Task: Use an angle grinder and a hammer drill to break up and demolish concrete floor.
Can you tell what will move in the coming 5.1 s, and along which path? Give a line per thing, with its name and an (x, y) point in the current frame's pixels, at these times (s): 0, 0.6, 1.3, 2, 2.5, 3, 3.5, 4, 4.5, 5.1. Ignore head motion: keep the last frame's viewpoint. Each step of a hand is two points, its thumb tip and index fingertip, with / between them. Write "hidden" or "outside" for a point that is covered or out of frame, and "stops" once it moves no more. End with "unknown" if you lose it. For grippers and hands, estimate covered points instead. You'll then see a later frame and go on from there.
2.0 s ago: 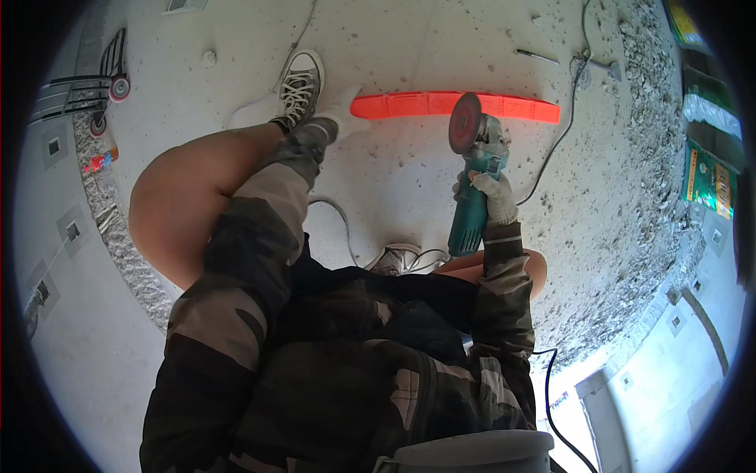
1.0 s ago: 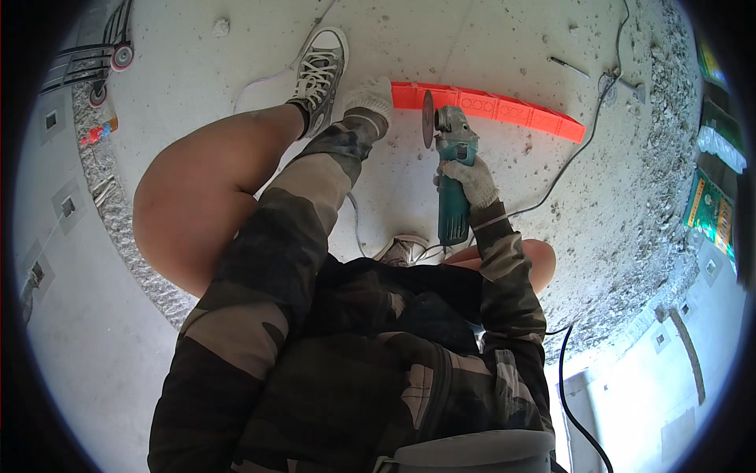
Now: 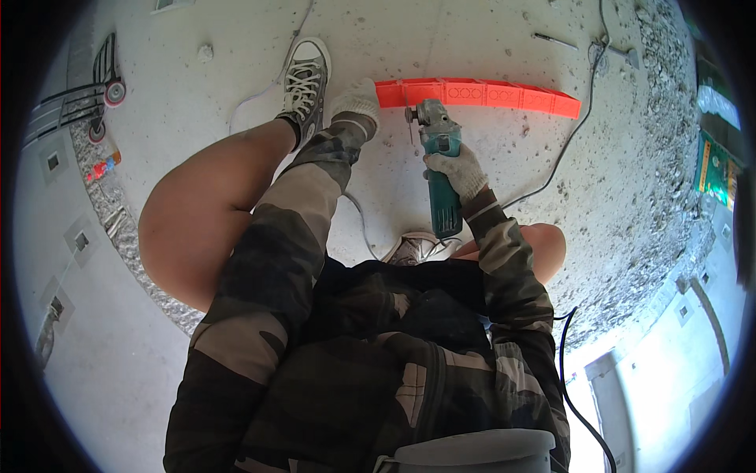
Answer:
teal angle grinder: (441, 160) (435, 158) (434, 158) (434, 158) (440, 167) (462, 166) (465, 168) (465, 166) (463, 161) (460, 159)
right hand: (429, 160)/(432, 152) (425, 158)/(428, 151) (423, 156)/(426, 150) (421, 155)/(424, 152) (429, 168)/(431, 160) (453, 164)/(454, 158) (454, 164)/(455, 158) (455, 162)/(456, 154) (453, 157)/(454, 151) (449, 155)/(451, 149)

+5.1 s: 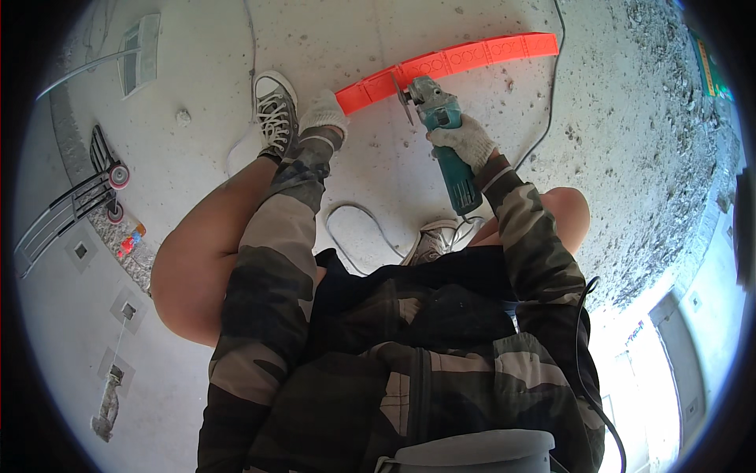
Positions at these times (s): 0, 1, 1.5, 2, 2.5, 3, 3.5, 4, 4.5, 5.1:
teal angle grinder: (445, 137) (444, 138) (451, 144) (466, 143) (491, 121) (504, 127) (495, 134) (466, 133) (436, 108) (433, 106)
long orange plastic junction box strip: (444, 61) (445, 61) (445, 60) (447, 58) (420, 44) (362, 129) (387, 122) (394, 119) stops
left hand: (344, 117)/(328, 103) (344, 116)/(328, 102) (343, 114)/(328, 99) (343, 113)/(332, 99) (311, 88)/(300, 60) (266, 128)/(281, 91) (345, 42)/(346, 14) (364, 83)/(351, 78) (369, 90)/(362, 85) (371, 89)/(362, 85)
right hand: (432, 138)/(434, 130) (430, 136)/(433, 131) (439, 144)/(439, 135) (458, 145)/(457, 133) (484, 127)/(476, 113) (504, 131)/(491, 118) (494, 137)/(486, 128) (464, 134)/(458, 130) (426, 107)/(425, 106) (421, 106)/(422, 102)

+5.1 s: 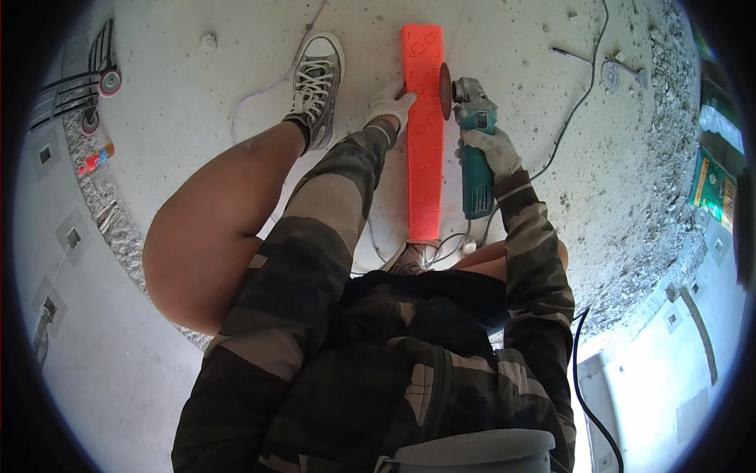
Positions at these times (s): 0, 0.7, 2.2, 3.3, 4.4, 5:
teal angle grinder: (476, 140) (472, 137) (549, 204) (559, 208) stops
long orange plastic junction box strip: (425, 130) (424, 130) (438, 143) (474, 140) stops
left hand: (413, 94)/(403, 86) (412, 93)/(404, 86) (426, 81)/(434, 70) (402, 46)/(394, 41) (395, 66)/(396, 40) (355, 35)/(372, 44)
right hand: (468, 136)/(465, 131) (465, 131)/(463, 127) (568, 208)/(539, 192) (576, 214)/(552, 190) (569, 207)/(546, 189) (570, 210)/(548, 190)

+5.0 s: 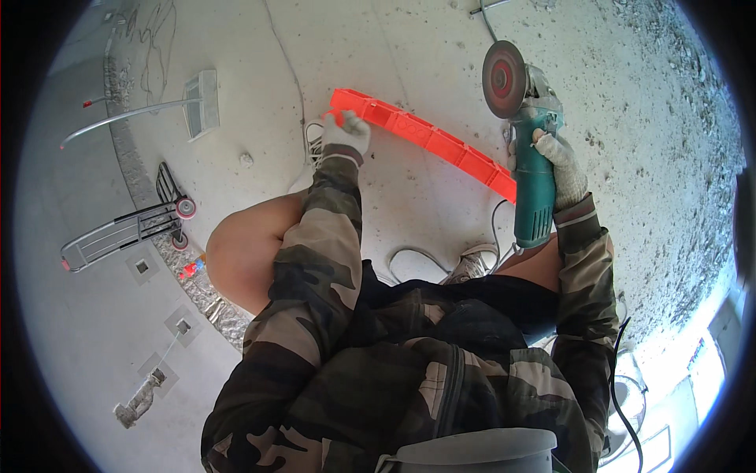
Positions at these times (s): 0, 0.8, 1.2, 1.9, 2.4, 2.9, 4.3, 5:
teal angle grinder: (534, 144) (528, 142) (555, 146) (560, 142) (577, 141) (631, 142) (600, 353) (557, 384)
long orange plastic junction box strip: (430, 137) (434, 137) (434, 137) (434, 137) (427, 156) (362, 58) (596, 39) (657, 97)
small orange plastic offcut: hidden (337, 95) outside (364, 40) stops
left hand: (333, 112)/(348, 111) (342, 95)/(342, 103) (364, 0)/outside (343, 30)/(345, 31) (392, 155)/(394, 145) (298, 69)/(296, 60) (564, 37)/(567, 39) (639, 50)/(635, 47)
right hand: (539, 135)/(523, 133) (532, 134)/(519, 129) (560, 136)/(543, 133) (571, 128)/(552, 127) (593, 126)/(571, 121) (652, 143)/(629, 119) (607, 366)/(606, 345) (553, 399)/(566, 378)

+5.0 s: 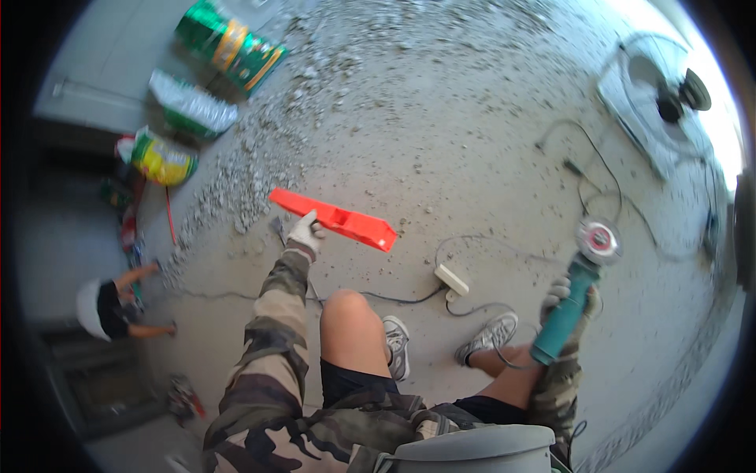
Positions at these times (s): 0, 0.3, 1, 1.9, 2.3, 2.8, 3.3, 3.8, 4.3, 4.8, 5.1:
teal angle grinder: (575, 290) (557, 330) (607, 432) (519, 45) outside outside outside outside outside outside outside
long orange plastic junction box strip: (334, 220) (251, 234) (193, 124) (302, 1) outside outside outside outside (200, 35) (213, 34) (221, 41)
left hand: (312, 210)/(312, 213) (222, 217)/(220, 223) (199, 147)/(195, 150) (287, 30)/(288, 27) (308, 18)/(310, 17) (301, 12)/(302, 11) (302, 8)/(302, 7) outside (199, 43)/(203, 45) (208, 35)/(211, 45) (217, 39)/(219, 50)
right hand: (593, 289)/(571, 279) (573, 329)/(550, 319) (651, 420)/(625, 404) (529, 25)/(523, 57) outside outside outside outside outside outside outside

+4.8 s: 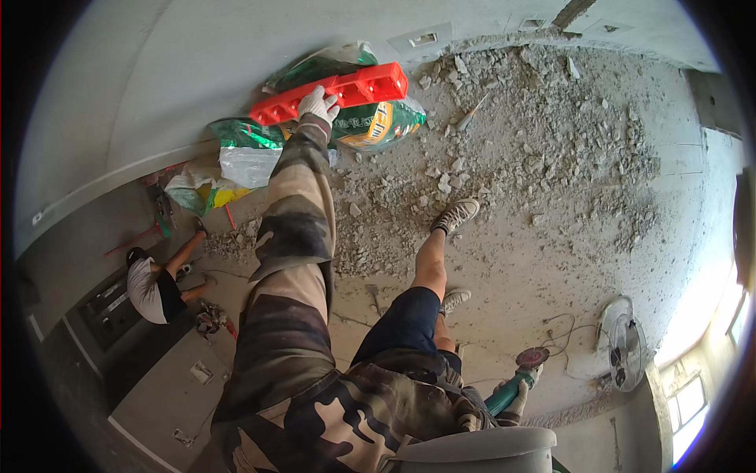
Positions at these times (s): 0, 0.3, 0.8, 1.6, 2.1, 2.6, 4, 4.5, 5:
teal angle grinder: (517, 381) (521, 382) (513, 380) (526, 420) (590, 385) (577, 372) (529, 387) (520, 389) (514, 388)
long orange plastic junction box strip: (331, 93) (338, 93) (312, 105) stops
left hand: (319, 87)/(320, 91) (329, 78)/(328, 90) (395, 157)/(394, 165) (539, 426)/(533, 415) (603, 394)/(598, 382) (589, 376)/(578, 371) (534, 390)/(526, 381) (525, 392)/(517, 383) (519, 392)/(511, 382)
right hand: (524, 382)/(511, 381) (532, 381)/(518, 380) (522, 378)/(513, 375) (446, 407)/(454, 401) (430, 446)/(433, 437) (472, 449)/(474, 443) (453, 338)/(448, 333) (455, 340)/(450, 336) (460, 350)/(457, 346)

